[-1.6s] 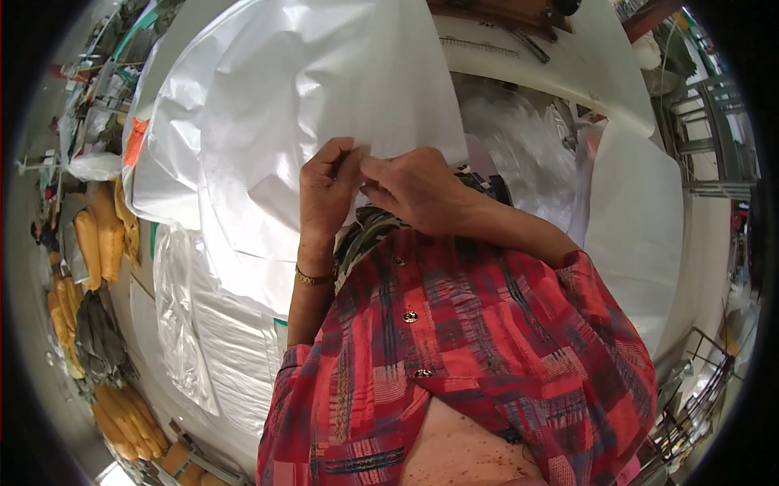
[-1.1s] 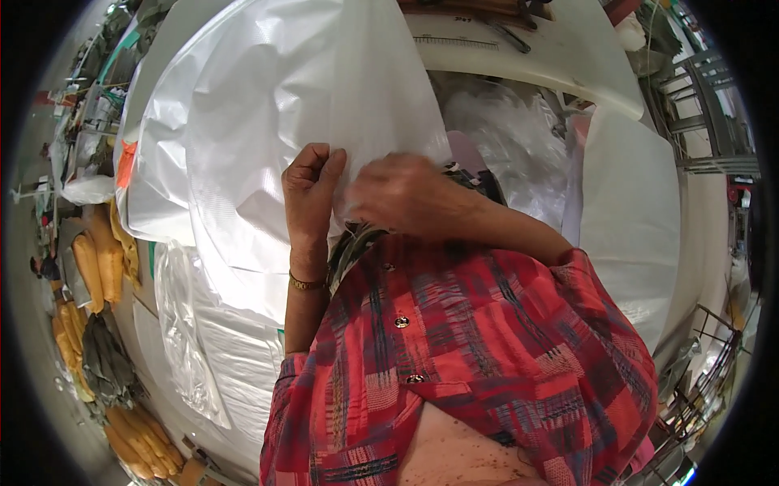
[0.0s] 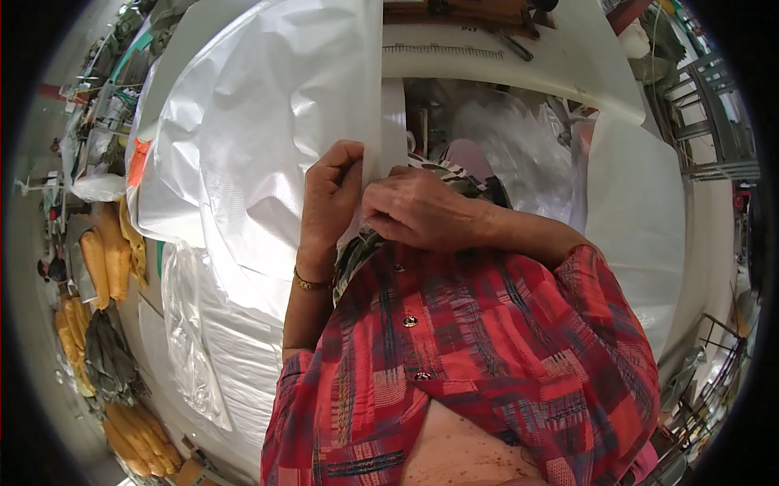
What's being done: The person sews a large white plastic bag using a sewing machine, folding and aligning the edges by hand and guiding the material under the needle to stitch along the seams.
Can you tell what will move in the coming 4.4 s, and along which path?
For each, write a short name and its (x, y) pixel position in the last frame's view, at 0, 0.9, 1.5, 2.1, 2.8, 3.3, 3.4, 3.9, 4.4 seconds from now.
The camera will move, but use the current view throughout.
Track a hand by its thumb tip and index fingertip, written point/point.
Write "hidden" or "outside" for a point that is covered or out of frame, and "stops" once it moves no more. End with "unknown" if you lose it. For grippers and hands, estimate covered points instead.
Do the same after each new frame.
large white plastic bag: (280, 122) (241, 72) (277, 118) (279, 125) (265, 112) (254, 132) (251, 135) (245, 128) (264, 121)
left hand: (368, 158)/(369, 153) (309, 171)/(305, 168) (351, 174)/(350, 168) (361, 164)/(338, 142) (328, 155)/(325, 145) (318, 152)/(312, 128) (315, 144)/(308, 123) (306, 145)/(304, 125) (332, 153)/(335, 130)
right hand: (373, 222)/(376, 213) (251, 203)/(240, 192) (368, 55)/(365, 47) (358, 125)/(348, 111) (372, 33)/(368, 27) (360, 5)/outside (362, 1)/outside (360, 5)/outside outside

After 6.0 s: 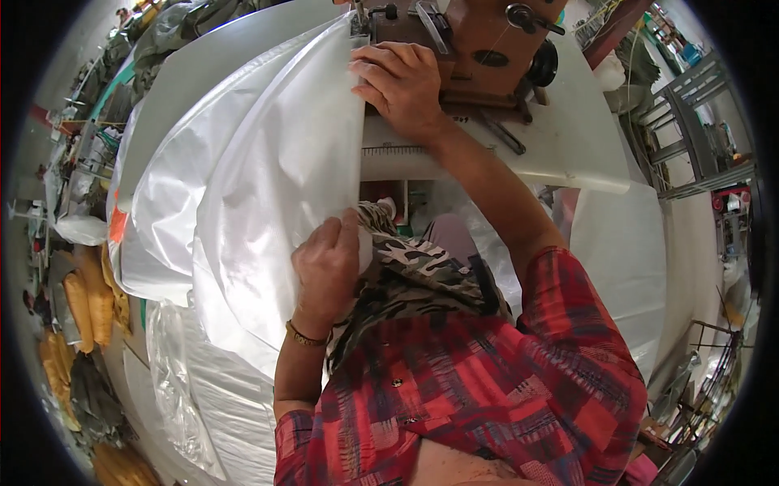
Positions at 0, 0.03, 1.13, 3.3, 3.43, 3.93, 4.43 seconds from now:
large white plastic bag: (280, 164) (279, 164) (244, 132) (197, 201) (205, 200) (239, 224) (250, 230)
left hand: (347, 235)/(357, 212) (344, 234)/(354, 210) (352, 80)/(354, 71) (137, 257)/(119, 247) (155, 243)/(134, 231) (304, 287)/(281, 263) (320, 306)/(318, 290)
right hand: (354, 92)/(357, 69) (354, 91)/(355, 69) (358, 85)/(353, 61) (363, 156)/(325, 139) (334, 218)/(317, 177) (363, 224)/(362, 223) (425, 214)/(422, 204)

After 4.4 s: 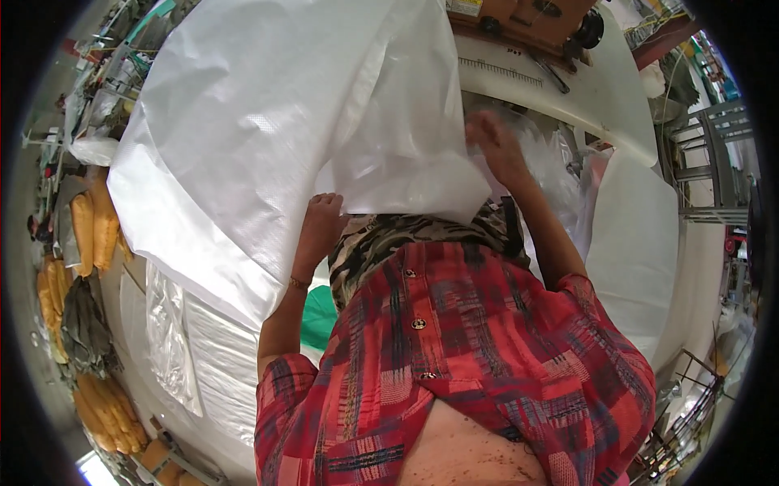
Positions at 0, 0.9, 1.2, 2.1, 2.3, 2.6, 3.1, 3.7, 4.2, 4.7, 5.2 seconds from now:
large white plastic bag: (286, 128) (298, 78) (297, 70) (311, 80) (306, 82) (298, 79) (289, 86) (280, 106) (275, 108) (275, 88) (250, 40)
left hand: (342, 215)/(343, 199) (332, 73)/(334, 50) (342, 58)/(344, 34) (364, 43)/(367, 54) (364, 43)/(369, 55) (375, 42)/(380, 53) (394, 47)/(387, 41) (406, 47)/(402, 61) (399, 59)/(405, 59) (372, 60)/(365, 66) (351, 56)/(363, 48)
right hand: (467, 131)/(463, 125) (412, 164)/(427, 143) (421, 148)/(439, 139) (497, 134)/(498, 148) (485, 116)/(494, 125) (432, 26)/(429, 11) (408, 7)/(422, 1) (434, 94)/(453, 96) (396, 94)/(416, 101) (411, 105)/(418, 94) (254, 129)/(251, 116)

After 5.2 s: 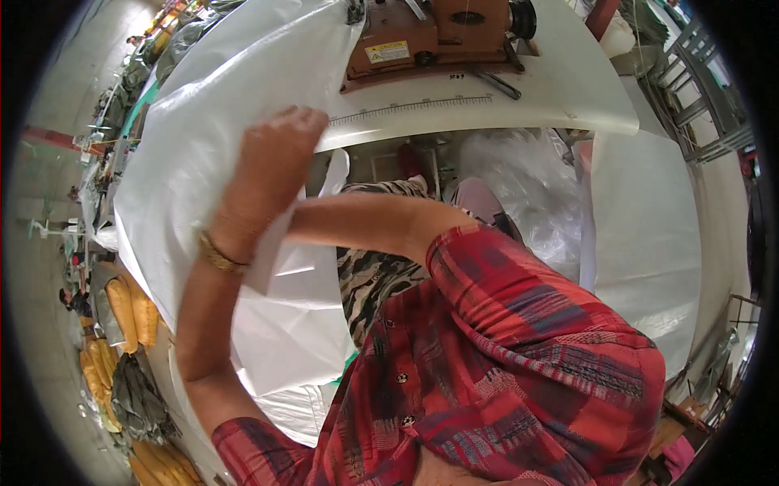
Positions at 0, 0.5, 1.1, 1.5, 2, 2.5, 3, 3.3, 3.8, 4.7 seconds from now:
large white plastic bag: (225, 140) (264, 186) (263, 190) (272, 213) (268, 222) (268, 220) (273, 207) (266, 200) (270, 162) (274, 144)
left hand: (304, 141)/(311, 131) (343, 157)/(344, 150) (349, 160)/(350, 150) (348, 155)/(349, 151) (352, 150)/(343, 131) (350, 136)/(345, 132) (354, 142)/(348, 126) (357, 140)/(353, 122) (378, 138)/(380, 128) (363, 55)/(360, 42)
right hand: (256, 210)/(250, 197) (390, 180)/(393, 168) (341, 212)/(331, 197) (359, 126)/(356, 117) (361, 120)/(352, 114) (361, 114)/(357, 106) (357, 82)/(355, 72) (351, 77)/(353, 65) (368, 68)/(369, 51) (374, 52)/(361, 32)

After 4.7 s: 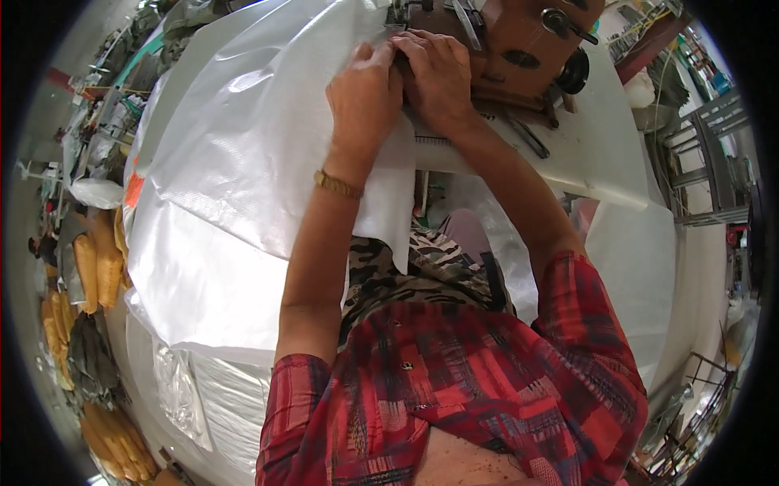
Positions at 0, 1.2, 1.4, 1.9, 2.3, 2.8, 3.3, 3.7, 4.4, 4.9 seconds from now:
large white plastic bag: (268, 152) (254, 224) (264, 201) (278, 208) (281, 212) (271, 219) (273, 215) (270, 212) (230, 166) (271, 190)
left hand: (392, 68)/(392, 51) (165, 379)/(149, 356) (147, 309)/(139, 293) (377, 299)/(355, 262) (345, 241)/(344, 231) (364, 257)/(364, 254) (367, 263)/(375, 253) (365, 270)/(366, 258) (274, 256)/(291, 239) (343, 268)/(347, 246)
right hand: (404, 67)/(396, 41) (261, 218)/(238, 211) (299, 239)/(291, 231) (337, 311)/(335, 292) (414, 246)/(429, 229) (392, 293)/(406, 286) (375, 318)/(387, 311) (362, 324)/(364, 316) (243, 168)/(232, 152) (391, 186)/(377, 171)

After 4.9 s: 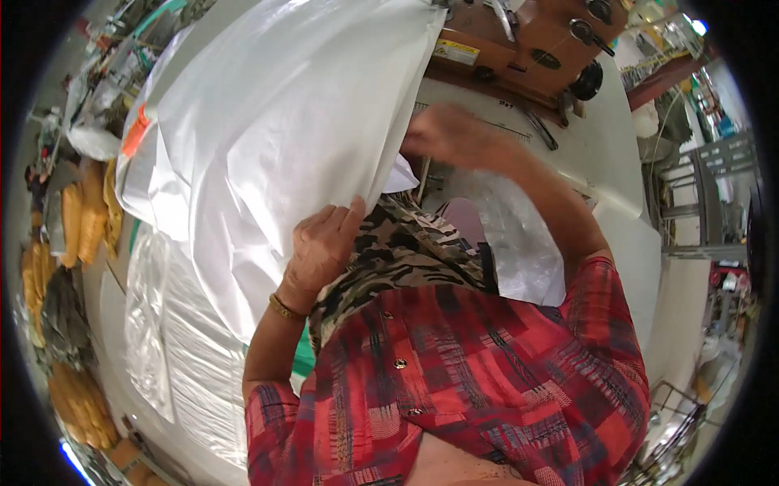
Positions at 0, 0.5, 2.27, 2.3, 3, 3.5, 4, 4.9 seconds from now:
large white plastic bag: (292, 134) (290, 160) (300, 173) (299, 175) (298, 174) (295, 175) (298, 176) (294, 162)
left hand: (350, 224)/(359, 200) (359, 229)/(358, 206) (411, 124)/(408, 119) (412, 124)/(409, 121) (426, 119)/(418, 103) (400, 124)/(396, 103) (400, 119)/(402, 94) (406, 112)/(398, 109)
right hand: (409, 151)/(397, 137) (436, 68)/(429, 59) (439, 71)/(430, 64) (440, 74)/(432, 67) (438, 71)/(440, 66) (434, 69)/(422, 65) (426, 53)/(427, 48) (441, 44)/(428, 39)

